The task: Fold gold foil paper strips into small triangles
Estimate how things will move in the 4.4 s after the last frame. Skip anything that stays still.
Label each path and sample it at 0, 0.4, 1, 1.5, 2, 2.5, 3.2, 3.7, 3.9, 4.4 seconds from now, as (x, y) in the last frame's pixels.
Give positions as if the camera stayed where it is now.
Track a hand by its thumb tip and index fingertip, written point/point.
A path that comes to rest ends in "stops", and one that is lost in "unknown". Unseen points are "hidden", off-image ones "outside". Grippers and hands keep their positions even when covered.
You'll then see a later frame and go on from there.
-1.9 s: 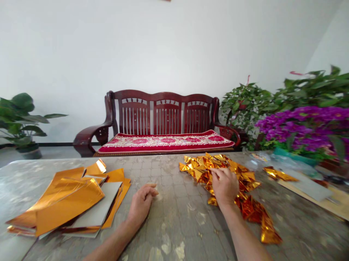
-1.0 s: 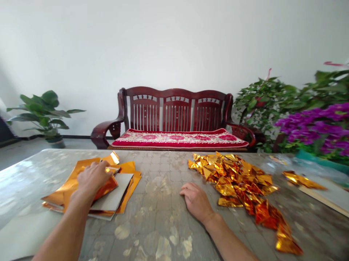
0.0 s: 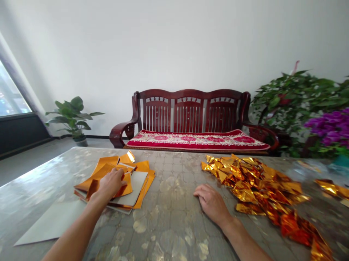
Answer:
gold foil paper sheet with white back: (117, 184) (123, 184) (124, 185) (183, 201) (191, 197) (189, 184) (190, 188) (192, 185) stops
left hand: (124, 180)/(122, 177) (122, 177)/(123, 181) (132, 177)/(132, 182) (187, 195)/(189, 199) (177, 183)/(172, 172) (176, 178)/(172, 174) (173, 188)/(185, 184) (181, 198)/(184, 197) (183, 197)/(183, 199) (183, 191)/(181, 197)
right hand: (201, 194)/(193, 197) (201, 194)/(193, 197) (200, 194)/(193, 196) (192, 197)/(189, 183) (197, 191)/(194, 179) (199, 189)/(196, 185) (205, 192)/(196, 191) (201, 195)/(197, 198) (199, 195)/(197, 199) (200, 191)/(201, 199)

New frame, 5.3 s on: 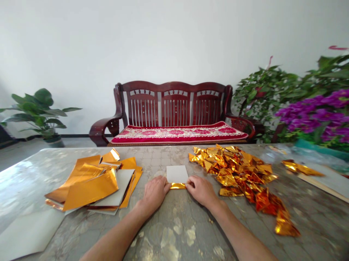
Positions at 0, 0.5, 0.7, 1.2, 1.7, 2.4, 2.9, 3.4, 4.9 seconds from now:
left hand: (168, 183)/(166, 188) (168, 184)/(165, 189) (168, 184)/(165, 188) (170, 184)/(173, 180) (172, 196)/(175, 194) (176, 202)/(178, 203) (180, 197)/(180, 201) (176, 189)/(176, 174) (175, 189)/(175, 191)
right hand: (189, 184)/(189, 187) (189, 184)/(189, 187) (189, 184)/(189, 187) (188, 183)/(189, 183) (183, 189)/(181, 192) (195, 180)/(192, 180) (195, 180)/(191, 178) (190, 178)/(185, 173) (185, 186)/(184, 189)

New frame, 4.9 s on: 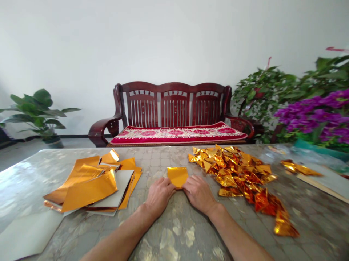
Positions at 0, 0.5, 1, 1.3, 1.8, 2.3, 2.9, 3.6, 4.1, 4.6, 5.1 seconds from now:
gold foil paper sheet with white back: (177, 178) (177, 178) (177, 178) (177, 178) (177, 178) (177, 178) (178, 177) (179, 178) (173, 182) (177, 194) (174, 205)
left hand: (174, 190)/(174, 191) (171, 184)/(169, 191) (169, 184)/(166, 189) (169, 186)/(165, 189) (170, 185)/(165, 187) (171, 185)/(164, 188) (172, 187)/(174, 188) (170, 196)/(175, 192) (174, 199)/(178, 199) (174, 187)/(175, 182) (174, 190)/(169, 184)
right hand: (184, 187)/(184, 190) (185, 183)/(184, 187) (184, 182)/(185, 185) (184, 182)/(186, 184) (185, 183)/(186, 183) (186, 183)/(186, 183) (186, 182)/(186, 183) (190, 185)/(187, 191) (188, 181)/(188, 181) (182, 188)/(180, 181) (180, 189)/(179, 186)

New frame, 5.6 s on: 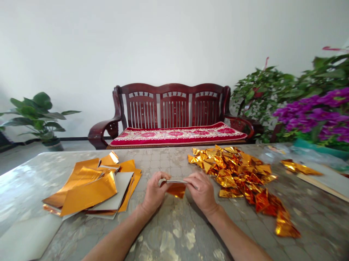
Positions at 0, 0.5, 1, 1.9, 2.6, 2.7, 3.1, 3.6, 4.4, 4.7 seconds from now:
left hand: (168, 180)/(169, 181) (173, 186)/(176, 186) (171, 191)/(173, 195) (169, 190)/(165, 193) (169, 189)/(169, 187) (171, 194)/(172, 195) (170, 205)/(173, 198) (170, 191)/(172, 188) (173, 195)/(176, 181) (169, 190)/(176, 182)
right hand: (186, 180)/(183, 181) (185, 183)/(183, 185) (183, 191)/(182, 192) (183, 188)/(182, 190) (181, 188)/(180, 187) (179, 191)/(177, 192) (185, 190)/(183, 195) (178, 205)/(180, 209) (187, 187)/(178, 189) (185, 186)/(177, 188)

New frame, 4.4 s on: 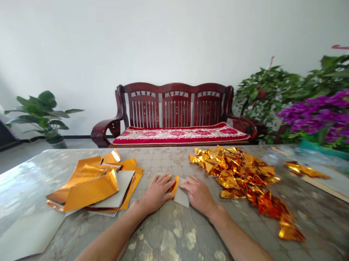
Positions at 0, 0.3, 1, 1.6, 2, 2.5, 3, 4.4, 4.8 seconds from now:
gold foil paper sheet with white back: (179, 191) (178, 192) (178, 192) (180, 186) (182, 190) (181, 186) (178, 185) stops
left hand: (174, 194)/(177, 181) (171, 189)/(177, 181) (169, 188)/(176, 182) (179, 200)/(184, 199) (180, 205)/(179, 195) (173, 190)/(173, 194) (171, 184)/(169, 191) (169, 182)/(165, 187) (168, 181)/(164, 186)
right hand: (188, 187)/(180, 189) (186, 186)/(178, 188) (184, 188)/(177, 187) (188, 188)/(184, 188) (190, 199)/(183, 187) (188, 197)/(184, 189) (186, 181)/(186, 185) stops

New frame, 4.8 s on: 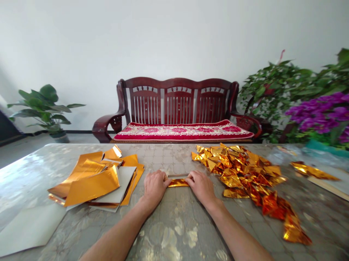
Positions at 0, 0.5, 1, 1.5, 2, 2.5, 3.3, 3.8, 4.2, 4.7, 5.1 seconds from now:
left hand: (169, 179)/(165, 183) (170, 180)/(166, 183) (170, 180)/(165, 185) (168, 181)/(166, 182) (177, 189)/(183, 185) (176, 193)/(183, 185) (171, 192)/(177, 184) (169, 192)/(175, 184) (169, 192)/(175, 185) (175, 191)/(176, 192) (174, 188)/(178, 184)
right hand: (188, 177)/(189, 181) (188, 178)/(189, 181) (188, 177)/(189, 181) (188, 177)/(190, 181) (189, 177)/(189, 180) (190, 177)/(191, 178) (188, 182)/(186, 181) (196, 179)/(194, 180) (196, 179)/(193, 178) (190, 183)/(188, 184) (189, 182)/(189, 183)

